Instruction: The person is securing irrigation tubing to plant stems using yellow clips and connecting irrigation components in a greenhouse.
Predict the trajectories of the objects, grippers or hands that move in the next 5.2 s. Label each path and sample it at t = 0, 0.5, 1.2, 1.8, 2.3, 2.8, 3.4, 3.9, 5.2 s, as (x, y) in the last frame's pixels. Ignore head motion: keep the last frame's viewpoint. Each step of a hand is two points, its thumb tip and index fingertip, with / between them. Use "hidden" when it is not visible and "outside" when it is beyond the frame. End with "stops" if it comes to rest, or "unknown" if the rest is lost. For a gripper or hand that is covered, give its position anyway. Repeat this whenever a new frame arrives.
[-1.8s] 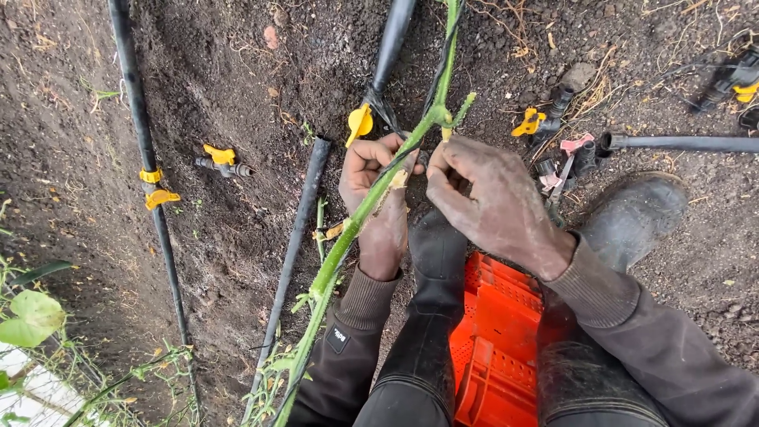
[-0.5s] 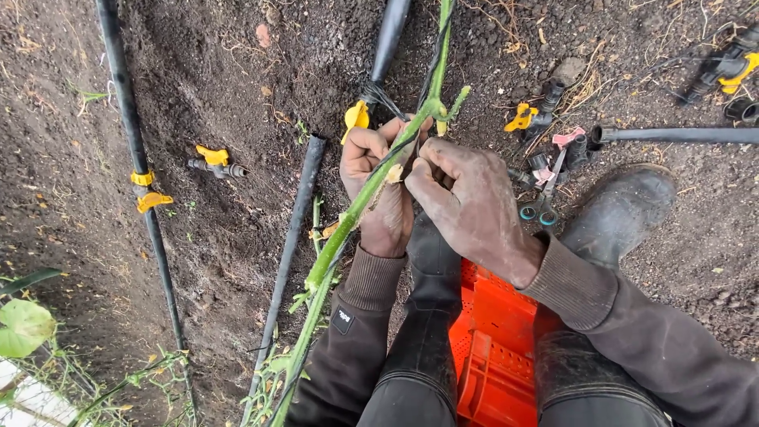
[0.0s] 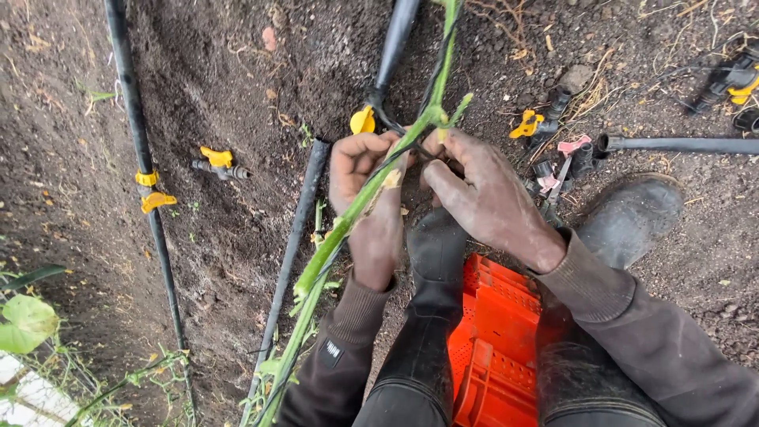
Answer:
black valve with yellow handle: (363, 120) (359, 124) (348, 129) (363, 134) (364, 141) (363, 126) (371, 132) (364, 138) (358, 147)
black irrigation tube: (396, 38) (397, 36) (392, 39) (402, 46) (406, 44) (415, 43) (422, 45) (424, 47) (402, 49)
black rubber tie strip: (389, 121) (398, 76) (392, 82) (417, 67) (376, 53) (386, 58) (469, 114) (461, 111) (442, 125)
left hand: (401, 145)/(382, 148) (373, 127)/(362, 91) (370, 116)/(341, 77) (388, 104)/(385, 107) (390, 111)/(380, 107) (392, 107)/(395, 106) (392, 107)/(396, 100) (390, 107)/(399, 96) (372, 110)/(388, 103)
right hand: (430, 161)/(419, 175) (434, 143)/(425, 139) (485, 151)/(479, 127) (445, 103)/(431, 102) (390, 71)/(401, 89) (413, 90)/(412, 93) (536, 130)/(524, 147) (527, 119)/(516, 131) (505, 146)/(495, 153)

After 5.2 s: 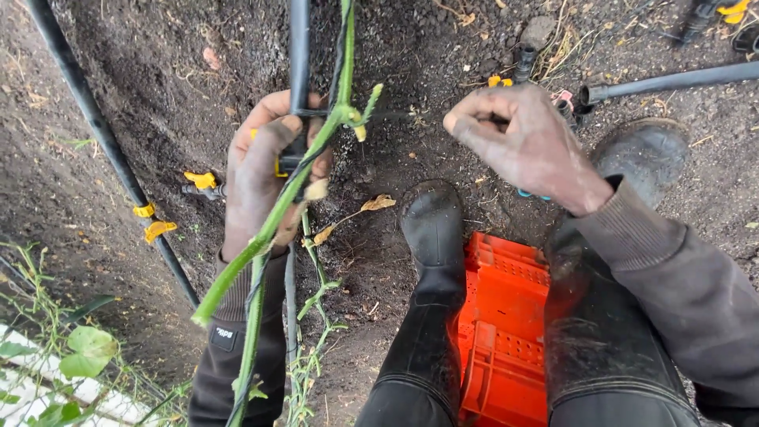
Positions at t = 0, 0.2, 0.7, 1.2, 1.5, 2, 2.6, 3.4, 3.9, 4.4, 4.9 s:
black valve with yellow handle: (288, 158) (290, 147) (283, 157) (271, 147) (269, 144) (251, 157) (259, 169) (232, 158) (230, 159) (252, 160) (250, 162)
black irrigation tube: (300, 52) (296, 49) (294, 53) (272, 50) (273, 51) (251, 50) (269, 57) (227, 51) (226, 49) (251, 32) (249, 23)
black rubber tie strip: (387, 115) (384, 143) (383, 133) (380, 147) (358, 164) (310, 113) (310, 121) (299, 125) (301, 120) (346, 237) (292, 144)
left hand: (295, 118)/(312, 107) (293, 107)/(302, 96) (289, 118)/(299, 102) (269, 107)/(277, 90) (275, 105)/(278, 94) (255, 118)/(265, 102) (261, 129)/(275, 111) (228, 109)/(233, 93) (228, 112)/(232, 95) (254, 118)/(253, 98) (253, 115)/(255, 99)
right hand: (455, 126)/(449, 134) (464, 186)/(456, 195) (480, 163)/(474, 167) (477, 195)/(469, 204) (470, 246)/(454, 254) (477, 147)/(469, 147) (501, 140)/(497, 137) (514, 201)/(504, 208) (510, 186)/(503, 193) (433, 380)/(455, 378) (439, 244)/(418, 180)

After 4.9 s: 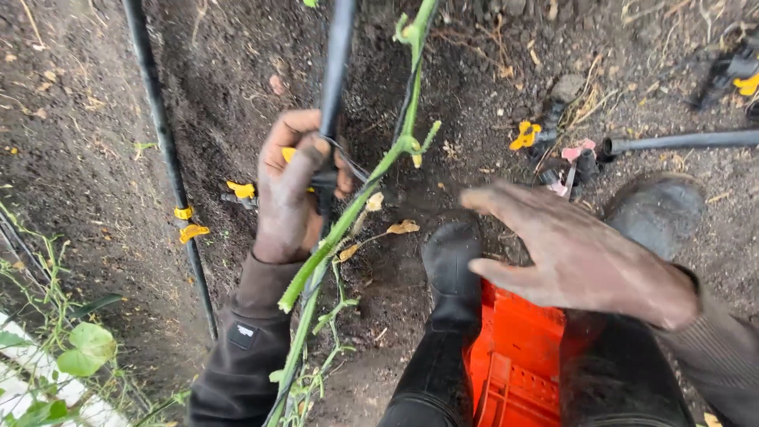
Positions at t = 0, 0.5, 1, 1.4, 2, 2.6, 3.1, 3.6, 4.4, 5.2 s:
black valve with yellow handle: (318, 178) (320, 176) (321, 173) (333, 178) (344, 183) (343, 182) (354, 183) (345, 177) (341, 166) (348, 168)
black irrigation tube: (337, 64) (365, 62) (369, 64) (384, 81) (376, 65) (377, 57) (376, 116) (390, 58) (389, 65) (371, 66)
black rubber tie strip: (356, 166) (373, 155) (373, 159) (373, 172) (381, 141) (364, 153) (374, 147) (379, 136) (388, 140) (362, 136)
left hand: (327, 139)/(330, 125) (346, 153)/(347, 132) (350, 157)/(347, 137) (363, 160)/(354, 131) (349, 155)/(363, 126) (375, 152)/(351, 139) (386, 156)/(359, 133) (372, 152)/(389, 157) (368, 148)/(382, 148) (373, 135)/(360, 134)
right hand: (478, 267)/(459, 207) (383, 156)/(394, 182) (384, 177)/(419, 215) (388, 194)/(431, 238) (406, 124)/(427, 155) (357, 76)/(388, 119) (376, 99)/(367, 81) (392, 125)/(417, 150) (406, 154)/(436, 178) (393, 108)/(407, 127)

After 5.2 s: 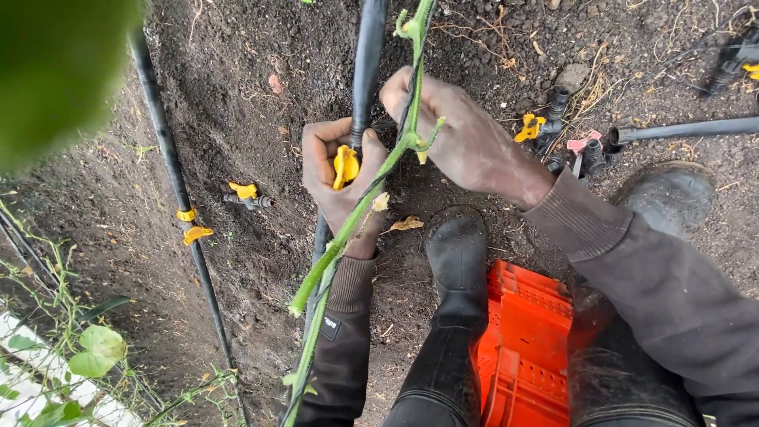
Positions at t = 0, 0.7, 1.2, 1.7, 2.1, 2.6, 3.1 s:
black valve with yellow handle: (346, 166) (348, 168) (350, 174) (353, 169) (361, 174) (364, 181) (359, 173)
black irrigation tube: (368, 62) (376, 53) (374, 56) (374, 54) (380, 61) (387, 68) (388, 66)
black rubber tie strip: (359, 133) (362, 132) (359, 137) (364, 127) (378, 132) (380, 143) (384, 137)
left hand: (371, 132)/(357, 131) (372, 143)/(351, 127) (371, 143)/(355, 133) (356, 133)/(363, 144) (368, 137)/(374, 148) (373, 143)/(376, 148) (372, 143)/(381, 129)
right hand: (390, 103)/(405, 123) (346, 91)/(400, 126) (344, 112)/(408, 124) (359, 108)/(389, 132) (400, 149)/(418, 156) (395, 158)/(394, 177) (412, 144)/(430, 157)

